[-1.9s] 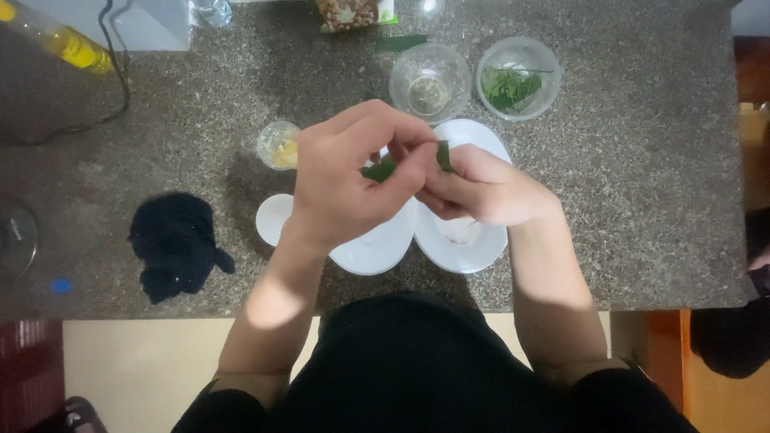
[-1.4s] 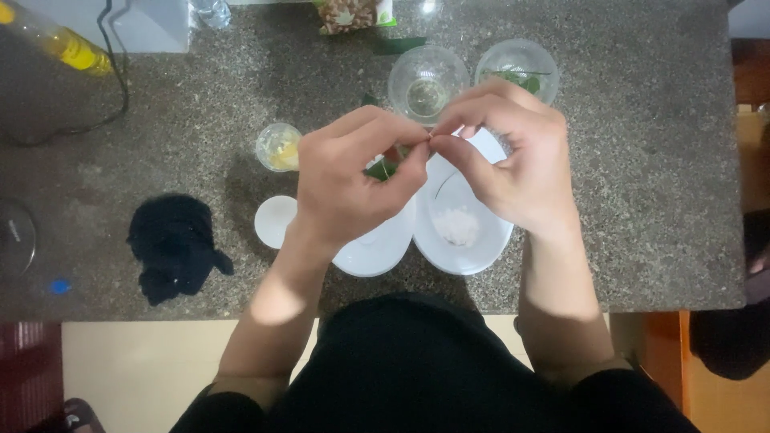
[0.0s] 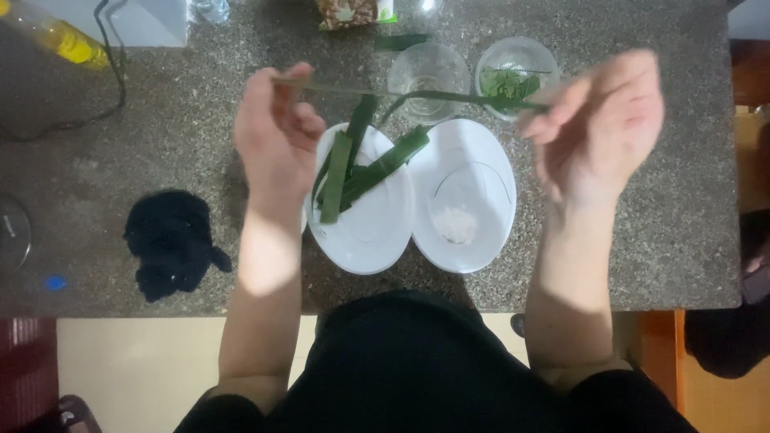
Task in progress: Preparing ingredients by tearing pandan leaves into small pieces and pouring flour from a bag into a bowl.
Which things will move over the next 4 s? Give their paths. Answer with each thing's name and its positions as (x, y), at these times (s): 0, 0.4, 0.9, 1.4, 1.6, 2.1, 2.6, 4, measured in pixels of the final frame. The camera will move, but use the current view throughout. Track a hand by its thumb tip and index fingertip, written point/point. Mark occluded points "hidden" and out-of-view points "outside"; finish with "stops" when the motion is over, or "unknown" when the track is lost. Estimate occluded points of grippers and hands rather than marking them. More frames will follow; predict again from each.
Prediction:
narrow pandan leaf strip: (451, 97) (539, 83) (596, 96) (441, 151) (413, 167) (436, 157) (440, 155) (625, 79)
left hand: (273, 73)/(288, 76) (126, 107)/(136, 105) (49, 131)/(58, 114) (450, 152)/(448, 139) (441, 141)/(445, 148) (440, 149)/(447, 149) (429, 144)/(430, 161) (124, 80)/(138, 78)
right hand: (619, 87)/(593, 83) (757, 84)/(748, 41) (767, 81)/(767, 42) (482, 119)/(472, 137) (460, 133)/(463, 142) (467, 136)/(462, 143) (451, 134)/(449, 147) (704, 69)/(700, 81)

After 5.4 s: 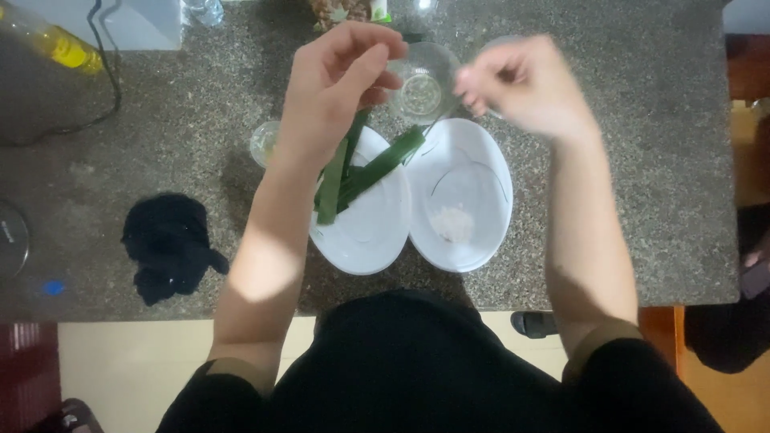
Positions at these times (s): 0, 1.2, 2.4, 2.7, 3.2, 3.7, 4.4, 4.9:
bunch of long pandan leaves: (359, 168) (367, 142) (335, 206) (333, 216) (322, 219) (237, 190) (338, 176) (252, 195)
wide pandan leaf: hidden hidden (342, 164) (351, 167) (340, 158) (343, 135) (353, 166) (235, 195)
left hand: (383, 50)/(400, 50) (375, 155)/(346, 125) (351, 190)/(349, 185) (345, 197)/(340, 191) (330, 190)/(326, 183) (335, 180)/(335, 197) (332, 241)/(319, 256) (211, 222)/(220, 210)
right hand: (459, 74)/(461, 96) (492, 81)/(534, 38) (344, 184)/(357, 177) (354, 180)/(363, 174) (358, 163)/(364, 176) (350, 121)/(334, 140) (364, 145)/(378, 133) (348, 162)/(373, 126)

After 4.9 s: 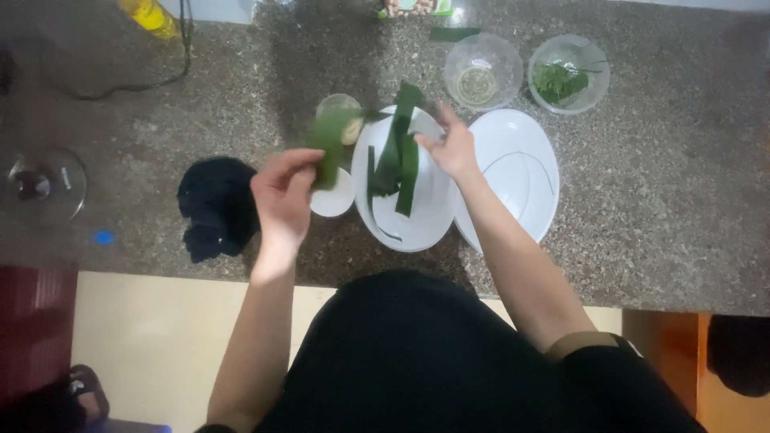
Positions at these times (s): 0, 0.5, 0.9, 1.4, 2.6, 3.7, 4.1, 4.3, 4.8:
wide pandan leaf: (328, 144) (400, 217) (398, 202) (400, 203) (471, 127) (422, 178) (414, 183) (404, 159) (378, 166)
left hand: (302, 168)/(315, 156) (391, 172)/(379, 182) (396, 142)/(385, 176) (385, 137)/(387, 172) (217, 113)/(235, 146) (412, 144)/(407, 146) (410, 140)/(401, 130) (415, 179)/(410, 183) (386, 165)/(384, 156)
right hand: (417, 135)/(443, 104) (375, 173)/(377, 145) (395, 152)/(393, 132) (392, 154)/(390, 149) (718, 94)/(716, 84) (417, 145)/(416, 134) (414, 123)/(418, 115) (412, 121)/(417, 120) (401, 191)/(412, 178)

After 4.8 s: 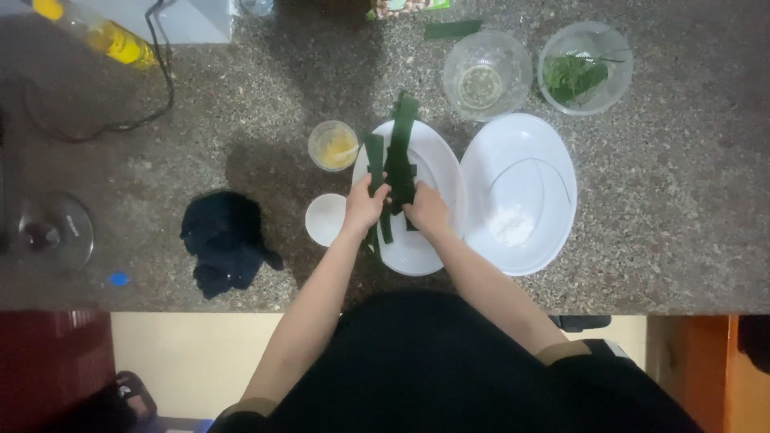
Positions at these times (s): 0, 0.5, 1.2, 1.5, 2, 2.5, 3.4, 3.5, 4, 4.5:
bunch of long pandan leaves: (401, 156) (406, 163) (396, 167) (395, 165) (390, 165) (386, 167) (455, 192) (473, 188) (488, 214) (477, 214)
wide pandan leaf: (378, 186) (384, 172) hidden hidden hidden hidden hidden hidden hidden hidden
light green pandan leaf strip: hidden hidden hidden hidden hidden (367, 169) (407, 148) (407, 148) (407, 148) (411, 189)
left hand: (385, 186)/(383, 175) (385, 178)/(374, 153) (394, 195)/(392, 190) (387, 198)/(385, 195) (388, 198)/(369, 186) (393, 199)/(368, 194) (429, 215)/(432, 218) (413, 220)/(417, 223) (410, 223)/(407, 224) (411, 171)/(413, 171)
right hand: (404, 207)/(416, 190) (418, 186)/(422, 184) (407, 190)/(409, 190) (407, 196)/(413, 197) (397, 198)/(409, 198) (389, 200)/(398, 196) (454, 156)/(448, 158) (472, 153)/(466, 152) (487, 169)/(478, 164) (467, 170)/(454, 169)

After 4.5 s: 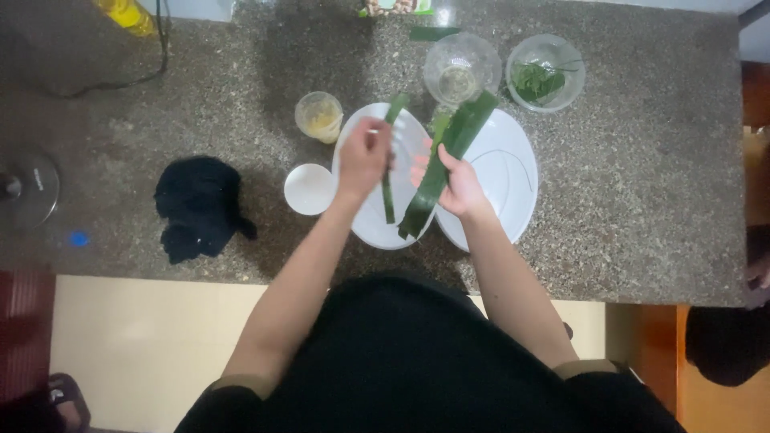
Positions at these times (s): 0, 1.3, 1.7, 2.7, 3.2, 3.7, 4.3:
bunch of long pandan leaves: (445, 166) (571, 173) stops
light green pandan leaf strip: (387, 159) (472, 86) (504, 106) (525, 113) (551, 88) (523, 89) (552, 79)
long pandan leaf strip: hidden (483, 49) (559, 86) (557, 168) (553, 177) stops
left hand: (388, 128)/(391, 131) (512, 84)/(495, 82) (551, 90)/(523, 108) (546, 104)/(535, 98) (557, 101)/(554, 95) (573, 27)/(573, 28) (580, 32)/(584, 46)
right hand: (440, 145)/(428, 146) (595, 42)/(586, 46) (579, 65)/(580, 85) (589, 116)/(598, 124) (574, 52)/(584, 52) (547, 53)/(558, 32) (597, 28)/(594, 35)

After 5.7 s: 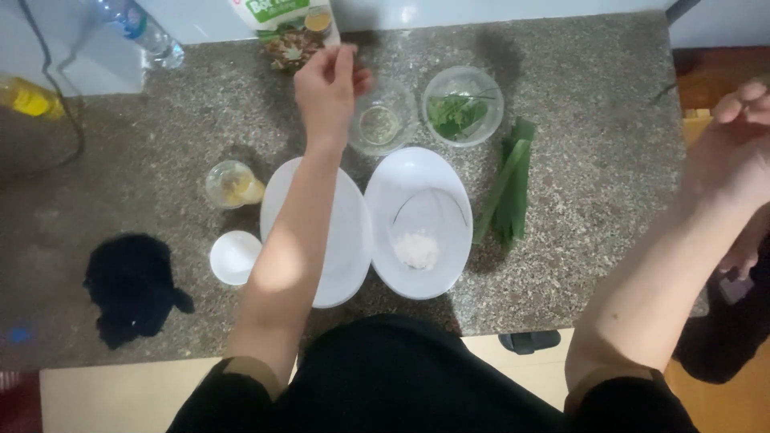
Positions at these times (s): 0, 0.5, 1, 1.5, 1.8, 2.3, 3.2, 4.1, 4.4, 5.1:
light green pandan leaf strip: hidden (697, 91) (506, 99) (367, 164) (343, 167) (334, 201) (567, 91) (684, 163) (642, 109) (616, 114)
left hand: (347, 52)/(358, 55) (450, 62)/(456, 57) (481, 62)/(495, 60) (368, 126)/(366, 126) (336, 145)/(314, 149) (326, 166)/(288, 172) (236, 116)/(222, 126) (359, 35)/(351, 47) (409, 6)/(406, 10) (451, 110)/(461, 145)

